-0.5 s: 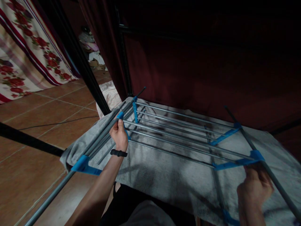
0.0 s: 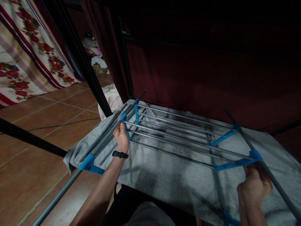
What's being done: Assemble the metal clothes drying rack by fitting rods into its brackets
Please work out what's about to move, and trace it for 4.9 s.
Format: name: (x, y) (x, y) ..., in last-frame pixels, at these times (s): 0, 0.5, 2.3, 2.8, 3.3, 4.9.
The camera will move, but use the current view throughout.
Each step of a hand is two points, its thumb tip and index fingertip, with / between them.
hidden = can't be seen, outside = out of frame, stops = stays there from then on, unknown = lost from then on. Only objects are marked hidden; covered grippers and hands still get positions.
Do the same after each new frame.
metal drying rack with blue brackets: (179, 139) (179, 140) hidden hidden (170, 137) (176, 134)
gray metal rod: (181, 139) (181, 139) (176, 135) (179, 135) stops

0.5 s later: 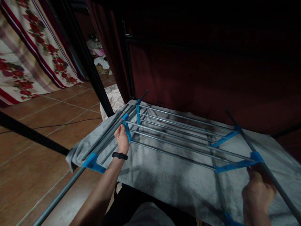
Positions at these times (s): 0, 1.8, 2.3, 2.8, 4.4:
metal drying rack with blue brackets: (180, 141) hidden hidden (171, 138) (178, 134)
gray metal rod: (182, 140) (177, 136) (180, 135) stops
right hand: (245, 170)/(246, 169) (230, 151)/(228, 152) (230, 151)/(228, 154) (238, 170)/(238, 169) (230, 162)/(236, 160)

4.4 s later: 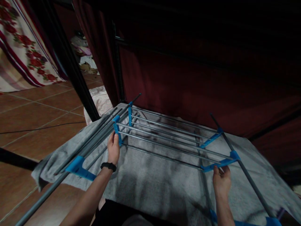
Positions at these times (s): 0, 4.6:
left hand: (116, 135)/(117, 134) (168, 153)/(170, 157)
right hand: (215, 166)/(220, 164) (175, 189)/(171, 178)

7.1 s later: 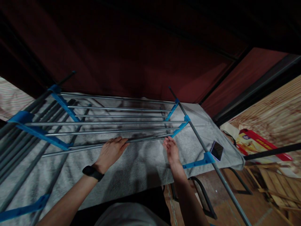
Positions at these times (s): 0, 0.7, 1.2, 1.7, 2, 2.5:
gray metal rod: (118, 143) (119, 141) (121, 142) (124, 143) (124, 142) (129, 142)
left hand: (128, 144)/(127, 143) (128, 141)/(127, 140) (128, 143)/(128, 143) (129, 144)/(128, 144) (105, 145)/(107, 141) unknown
right hand: (169, 141)/(169, 138) (174, 139)/(177, 133) (171, 142)/(176, 136) (145, 142)/(141, 137) stops

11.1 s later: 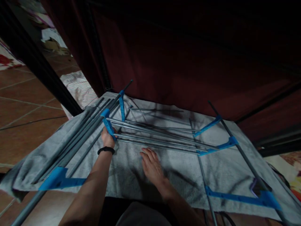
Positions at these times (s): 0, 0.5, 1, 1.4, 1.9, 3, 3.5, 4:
metal drying rack with blue brackets: (162, 137) (172, 139) (172, 139) (172, 139) (176, 137) stops
gray metal rod: (158, 132) (158, 132) (168, 136) (173, 136) (164, 128) stops
right hand: (144, 161)/(139, 154) (196, 166)/(193, 162) (195, 157)/(194, 149) (193, 150)/(192, 142) (216, 151)/(219, 148) (222, 146)/(221, 139) stops

